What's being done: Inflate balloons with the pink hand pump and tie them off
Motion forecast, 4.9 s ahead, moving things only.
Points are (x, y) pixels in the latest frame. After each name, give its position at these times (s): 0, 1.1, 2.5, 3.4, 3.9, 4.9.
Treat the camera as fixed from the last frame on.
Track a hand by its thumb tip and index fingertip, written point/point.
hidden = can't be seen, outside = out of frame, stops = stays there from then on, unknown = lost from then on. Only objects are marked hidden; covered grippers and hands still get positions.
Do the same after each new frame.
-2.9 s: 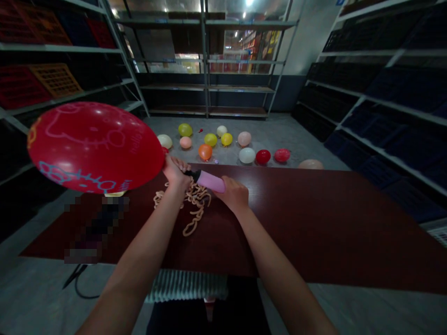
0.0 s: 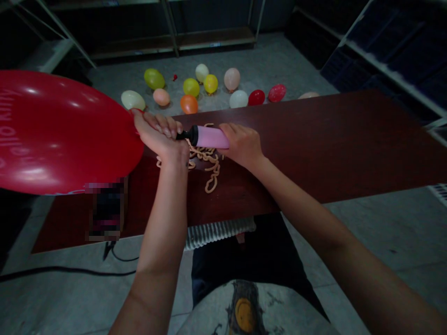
red Hello Kitty balloon: (59, 133) (34, 139) (52, 135) (39, 163) (55, 142) (33, 153)
pink hand pump: (208, 137) (223, 136) (231, 130) (235, 127) (230, 132) (240, 125)
left hand: (134, 108)/(157, 129) (107, 102)/(147, 131) (123, 115)/(143, 136) (111, 114)/(133, 138) (120, 114)/(143, 137) (115, 111)/(135, 136)
right hand: (217, 144)/(219, 129) (233, 139)/(236, 133) (248, 131)/(247, 121) (255, 126)/(252, 115) (246, 133)/(245, 123) (262, 123)/(259, 112)

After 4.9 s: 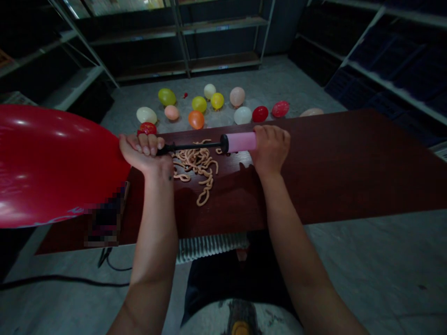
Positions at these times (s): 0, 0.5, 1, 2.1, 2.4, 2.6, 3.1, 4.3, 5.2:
red Hello Kitty balloon: (49, 165) (56, 152) (31, 122) (67, 160) (54, 118) (45, 141) (45, 159) (57, 145) (72, 160)
pink hand pump: (233, 142) (224, 146) (208, 152) (218, 149) (211, 154) (210, 152) (236, 143) (211, 152) (229, 148)
left hand: (121, 130)/(136, 151) (125, 131)/(144, 150) (144, 129)/(159, 151) (128, 125)/(152, 151) (140, 125)/(163, 151) (133, 123)/(157, 150) (111, 126)/(140, 149) (137, 127)/(158, 151) (133, 135)/(146, 153)
right hand: (255, 140)/(252, 130) (244, 147)/(243, 138) (224, 154)/(226, 148) (233, 153)/(234, 146) (223, 157)/(225, 152) (225, 153)/(225, 146) (259, 142)/(256, 129) (229, 153)/(226, 143) (248, 147)/(245, 138)

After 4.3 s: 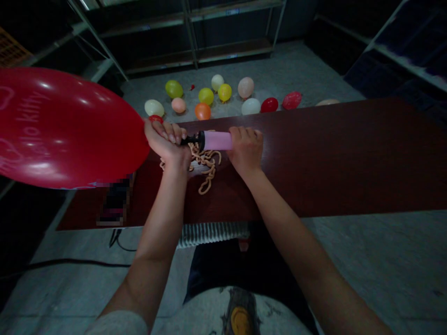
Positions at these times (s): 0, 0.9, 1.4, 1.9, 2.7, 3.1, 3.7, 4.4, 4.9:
red Hello Kitty balloon: (66, 128) (80, 143) (72, 127) (48, 149) (72, 139) (48, 120) (32, 128) (179, 80) (213, 81)
pink hand pump: (213, 140) (231, 136) (213, 140) (231, 134) (209, 142) (210, 145) (230, 141) (248, 162) (248, 162)
left hand: (140, 115)/(161, 139) (137, 122)/(150, 140) (147, 115)/(165, 140) (135, 121)/(149, 140) (138, 116)/(162, 140) (153, 119)/(173, 142) (131, 105)/(158, 135) (207, 135)/(209, 141) (215, 142)/(212, 149)
right hand: (232, 143)/(229, 133) (252, 137)/(249, 127) (230, 145)/(228, 136) (254, 136)/(250, 123) (229, 147)/(226, 138) (212, 152)/(213, 134) (220, 150)/(215, 137) (213, 150)/(190, 140) (220, 143)/(212, 138)

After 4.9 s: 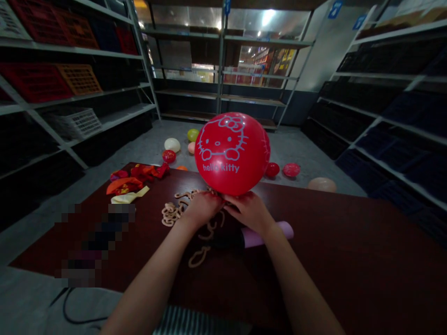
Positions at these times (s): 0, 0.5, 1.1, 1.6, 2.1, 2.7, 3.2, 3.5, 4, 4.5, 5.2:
red Hello Kitty balloon: (233, 154) (232, 161) (243, 160) (252, 162) (257, 164) (242, 164) (232, 165) (239, 166) (235, 163) (241, 166) (248, 166)
beige elastic tie: hidden hidden hidden hidden (220, 187) (236, 180) (240, 194) (237, 191) (239, 193) (236, 191) (233, 193)
left hand: (222, 202)/(217, 206) (230, 204)/(222, 208) (206, 190)/(202, 190) (187, 190)/(182, 191) (221, 180)/(214, 190) (235, 203)/(238, 185) (232, 200)/(242, 197) (228, 198)/(238, 195) (233, 198)/(238, 197) (228, 187)/(229, 187) (233, 193)/(233, 191)
right hand: (226, 206)/(220, 197) (228, 199)/(224, 202) (230, 193)/(227, 194) (235, 192)/(231, 193) (238, 189)/(235, 191) (235, 194)/(232, 196) (234, 198)/(231, 197) (234, 197)/(227, 186) (243, 192)/(236, 192) (246, 191)/(242, 196) (228, 197)/(227, 201)

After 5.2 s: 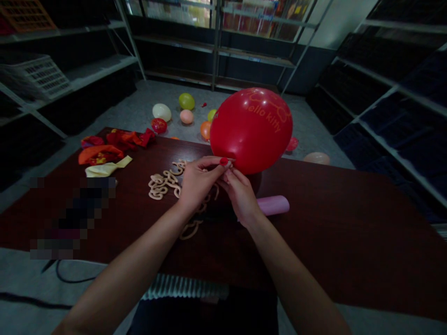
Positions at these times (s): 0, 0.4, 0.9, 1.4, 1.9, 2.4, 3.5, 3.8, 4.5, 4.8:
red Hello Kitty balloon: (251, 131) (237, 124) (208, 130) (226, 125) (232, 127) (240, 129) (240, 132) (240, 134) (239, 129) (239, 129)
beige elastic tie: (229, 165) (240, 166) (244, 175) (234, 171) (221, 174) (220, 170) (212, 167) (213, 161) (228, 153) (231, 154)
left hand: (230, 164)/(230, 161) (230, 165)/(232, 166) (237, 184)/(240, 185) (225, 172)/(235, 166) (226, 172)/(228, 171) (226, 166)/(226, 164) (225, 165)/(233, 152) (210, 156)/(223, 143) (228, 167)/(231, 162) (230, 166)/(234, 153)
right hand: (224, 168)/(222, 174) (247, 159)/(255, 174) (242, 162)/(251, 173) (235, 165)/(243, 177) (238, 170)/(234, 177) (236, 172)/(226, 166) (216, 178)/(217, 178) (215, 179)/(217, 180) (230, 169)/(227, 167) (232, 166)/(231, 166)

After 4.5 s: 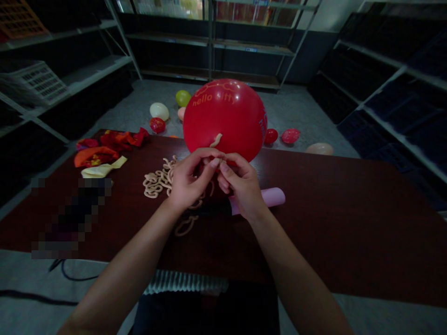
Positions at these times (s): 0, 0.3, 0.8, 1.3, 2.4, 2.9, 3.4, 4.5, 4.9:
red Hello Kitty balloon: (225, 122) (225, 122) (220, 120) (218, 119) (223, 120) (231, 123) stops
beige elastic tie: (217, 147) (219, 148) (220, 150) (226, 152) (231, 156) (221, 157) stops
left hand: (217, 162)/(221, 156) (220, 161)/(223, 147) (222, 165)/(222, 160) (222, 165)/(226, 160) (222, 164)/(224, 161) (215, 164)/(217, 164) (212, 163)/(215, 163) (214, 159)/(215, 161) (215, 171)/(218, 166)

